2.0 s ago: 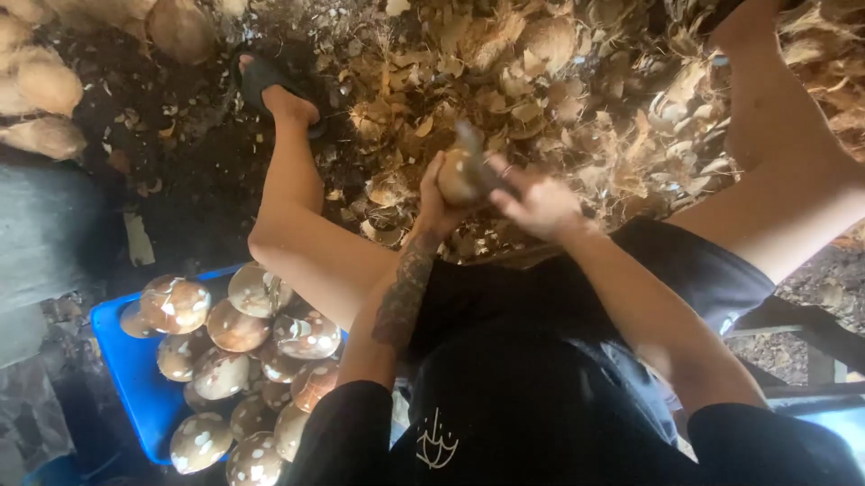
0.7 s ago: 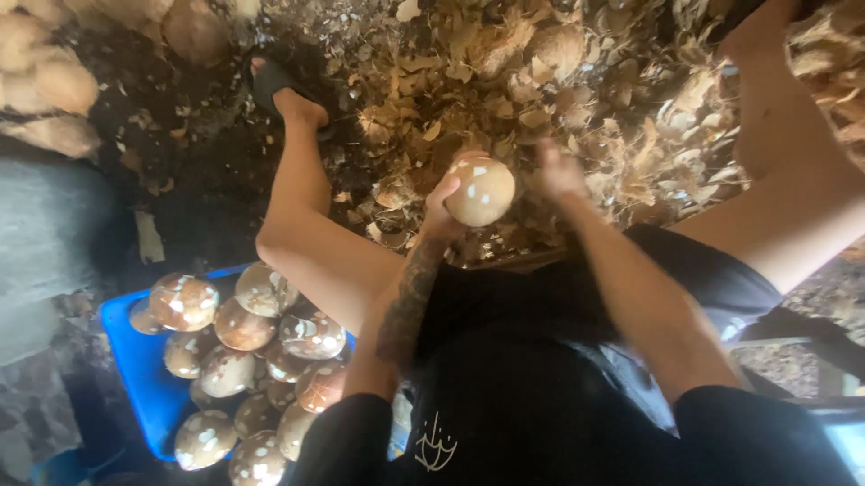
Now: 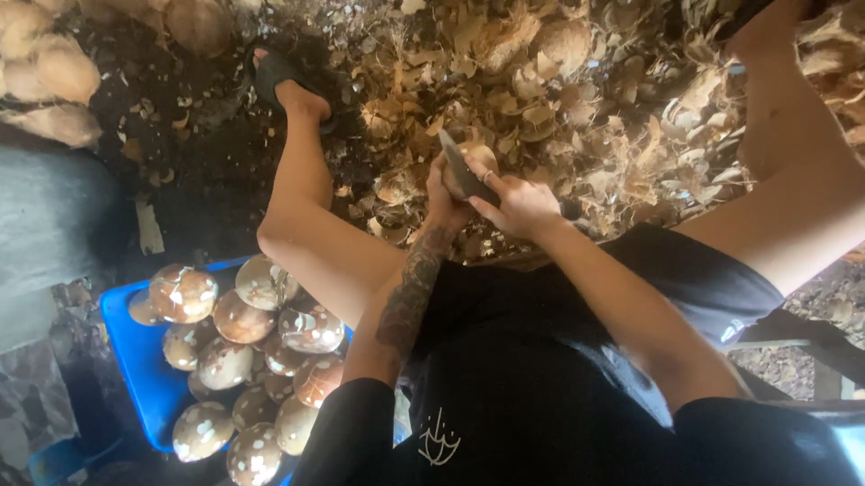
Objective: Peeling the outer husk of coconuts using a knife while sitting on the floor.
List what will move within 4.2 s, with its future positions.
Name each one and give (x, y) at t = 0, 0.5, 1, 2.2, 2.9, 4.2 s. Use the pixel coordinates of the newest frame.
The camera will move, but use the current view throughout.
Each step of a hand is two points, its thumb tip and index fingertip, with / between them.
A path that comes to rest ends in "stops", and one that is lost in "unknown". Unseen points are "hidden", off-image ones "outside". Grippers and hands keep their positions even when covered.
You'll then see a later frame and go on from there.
shelled coconut with white spots: (468, 171) (479, 182) (483, 190) (486, 191) (476, 183) (480, 181)
curved dark knife: (462, 170) (549, 125) (513, 154) (559, 146) (501, 150) (570, 124)
left hand: (446, 153)/(467, 153) (446, 154)/(480, 150) (467, 159)/(485, 159) (462, 169)/(489, 148) (467, 163)/(480, 152) (458, 152)/(481, 151)
right hand: (469, 205)/(480, 177) (545, 152)/(551, 144) (504, 155)/(503, 152) (553, 151)/(556, 151) (495, 157)/(487, 153) (556, 148)/(562, 147)

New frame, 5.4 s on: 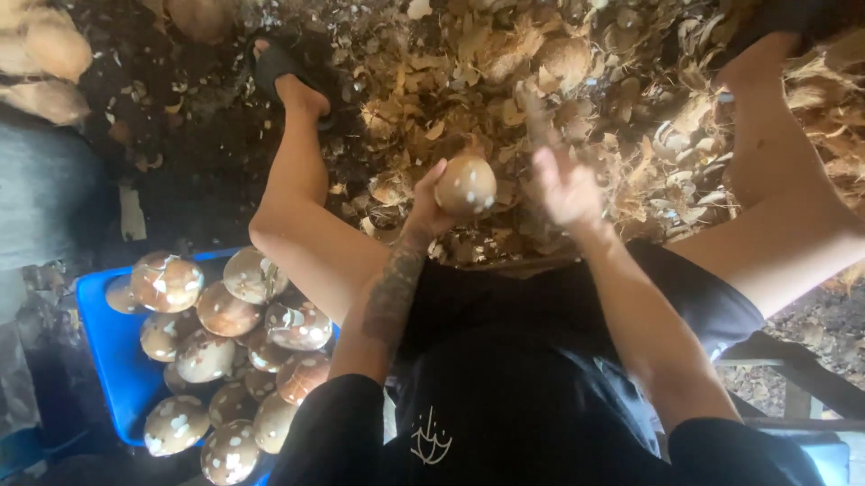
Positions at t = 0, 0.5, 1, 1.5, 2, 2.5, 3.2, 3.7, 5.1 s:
shelled coconut with white spots: (465, 185) (470, 175) (471, 206) (466, 194) (465, 191) (440, 167) (228, 297) (215, 378) (225, 390)
curved dark knife: (539, 128) (460, 164) (621, 114) (548, 148) (551, 145) hidden hidden hidden (556, 154)
left hand: (442, 159)/(472, 154) (450, 158)/(473, 161) (447, 168)/(495, 161) (449, 163)/(467, 170) (449, 160)/(468, 167) (398, 148)/(412, 134) (236, 329)/(179, 316) (224, 382)/(181, 380) (397, 156)/(395, 146)
right hand: (526, 164)/(538, 162) (465, 195)/(471, 162) (610, 128)/(613, 135) (558, 159)/(576, 152) (575, 155)/(593, 128) (441, 172)/(463, 145) (247, 309)/(248, 297) (266, 344)/(252, 342) (564, 135)/(566, 139)

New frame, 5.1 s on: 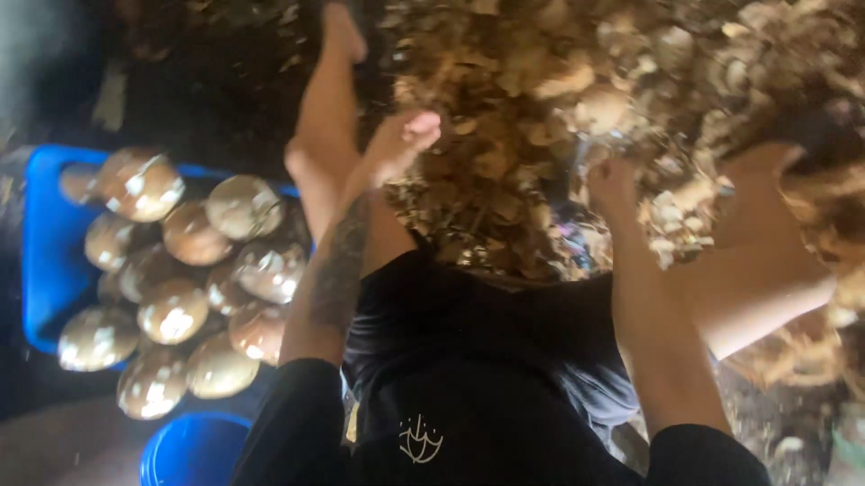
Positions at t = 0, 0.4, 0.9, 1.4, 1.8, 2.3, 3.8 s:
curved dark knife: (573, 182) (571, 178) (585, 168) (610, 133) (601, 147) (572, 181) (619, 137)
left hand: (435, 132)/(435, 123) (469, 175)/(466, 162) (457, 141)/(450, 136) (495, 173)/(510, 138) (481, 170)/(506, 153) (466, 105)/(468, 80) (569, 78)/(541, 59)
right hand: (587, 167)/(586, 171) (569, 239)/(582, 212) (579, 215)/(591, 200) (593, 184)/(611, 176) (587, 184)/(601, 184) (575, 198)/(574, 199) (598, 164)/(601, 173)

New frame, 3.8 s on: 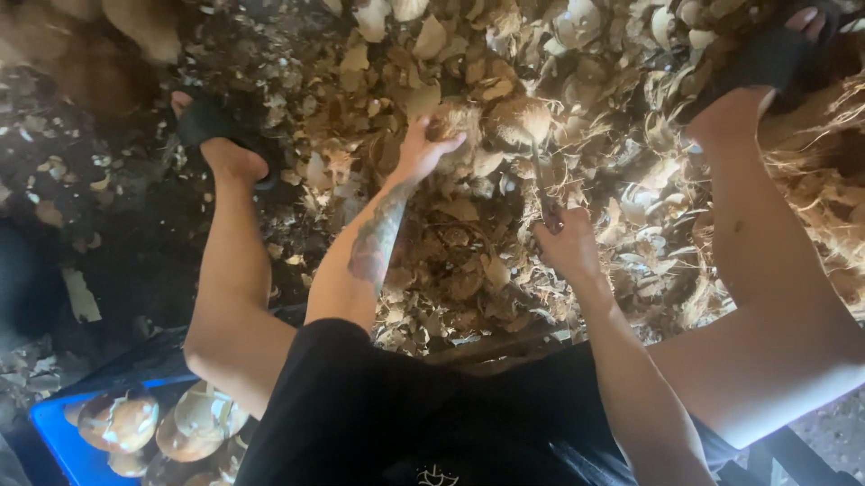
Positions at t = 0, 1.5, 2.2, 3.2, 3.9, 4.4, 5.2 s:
curved dark knife: (545, 189) (459, 438) outside (439, 421) (468, 353) (480, 410) (480, 410)
fibrous brown coconut: (453, 131) (386, 316) (399, 290) (400, 301) (398, 287) (423, 336) (433, 360)
left hand: (468, 138)/(435, 116) (329, 313)/(382, 287) (352, 276)/(392, 265) (354, 276)/(394, 273) (334, 264)/(362, 265) (402, 331)/(417, 328) (427, 337)/(451, 316)
right hand: (530, 236)/(541, 235) (446, 378)/(450, 365) outside (482, 388)/(480, 385) (479, 325)/(497, 318) (456, 304)/(463, 294) (480, 361)/(465, 332)

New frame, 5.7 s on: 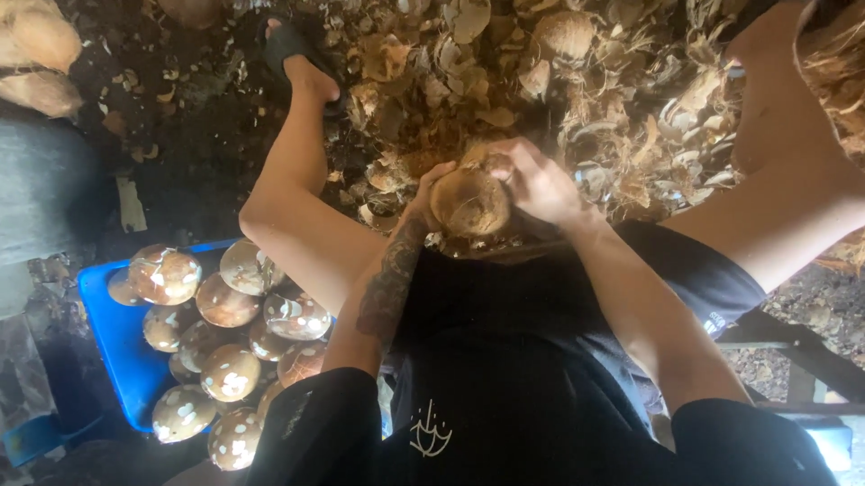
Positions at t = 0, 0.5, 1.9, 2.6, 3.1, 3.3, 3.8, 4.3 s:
fibrous brown coconut: (470, 203) (484, 208) (476, 202) (495, 186) (514, 173) (498, 171) (514, 170) (482, 177)
tuft of husk fibre: hidden hidden hidden hidden (557, 133) (523, 118) (582, 111) (686, 73)
left hand: (452, 163)/(478, 180) (460, 165)/(489, 184) (477, 191)/(502, 158) (509, 217)/(502, 163) (530, 210)/(507, 155) (512, 201)/(488, 158) (519, 177)/(502, 134) (460, 171)/(478, 146)
right hand: (490, 176)/(492, 152) (581, 120)/(561, 130) (537, 154)/(541, 140) (503, 163)/(505, 162) (574, 113)/(565, 125) (512, 141)/(514, 127) (551, 121)/(555, 116) (655, 105)/(654, 80)

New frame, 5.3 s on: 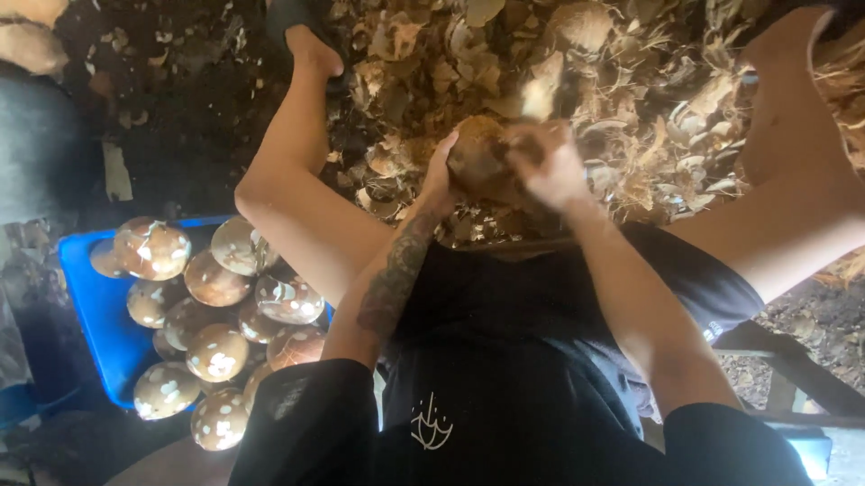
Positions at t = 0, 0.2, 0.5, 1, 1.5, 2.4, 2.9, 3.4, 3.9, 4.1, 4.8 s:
fibrous brown coconut: (482, 154) (483, 151) (497, 159) (490, 156) (486, 154) (484, 166) (484, 180) (484, 183) (490, 184) (499, 143) (480, 148)
tuft of husk fibre: (541, 94) (525, 105) (571, 107) (561, 105) (596, 93) (579, 90) (579, 109) (552, 103) (541, 99) (575, 109) (519, 120)
left hand: (459, 126)/(470, 135) (464, 127)/(477, 135) (487, 142)/(477, 148) (445, 155)/(460, 142) (462, 139)/(488, 137) (464, 148)/(487, 125) (468, 167)/(497, 134) (489, 187)/(499, 145) (494, 188)/(499, 148) (469, 127)/(510, 121) (456, 121)/(475, 118)
right hand: (513, 156)/(514, 133) (489, 157)/(511, 138) (527, 131)/(538, 142) (521, 132)/(537, 124) (547, 121)/(559, 127) (580, 110)/(586, 127) (567, 113)/(555, 129) (513, 138)/(526, 150) (503, 147)/(522, 144) (533, 131)/(538, 151) (494, 159)/(501, 144)

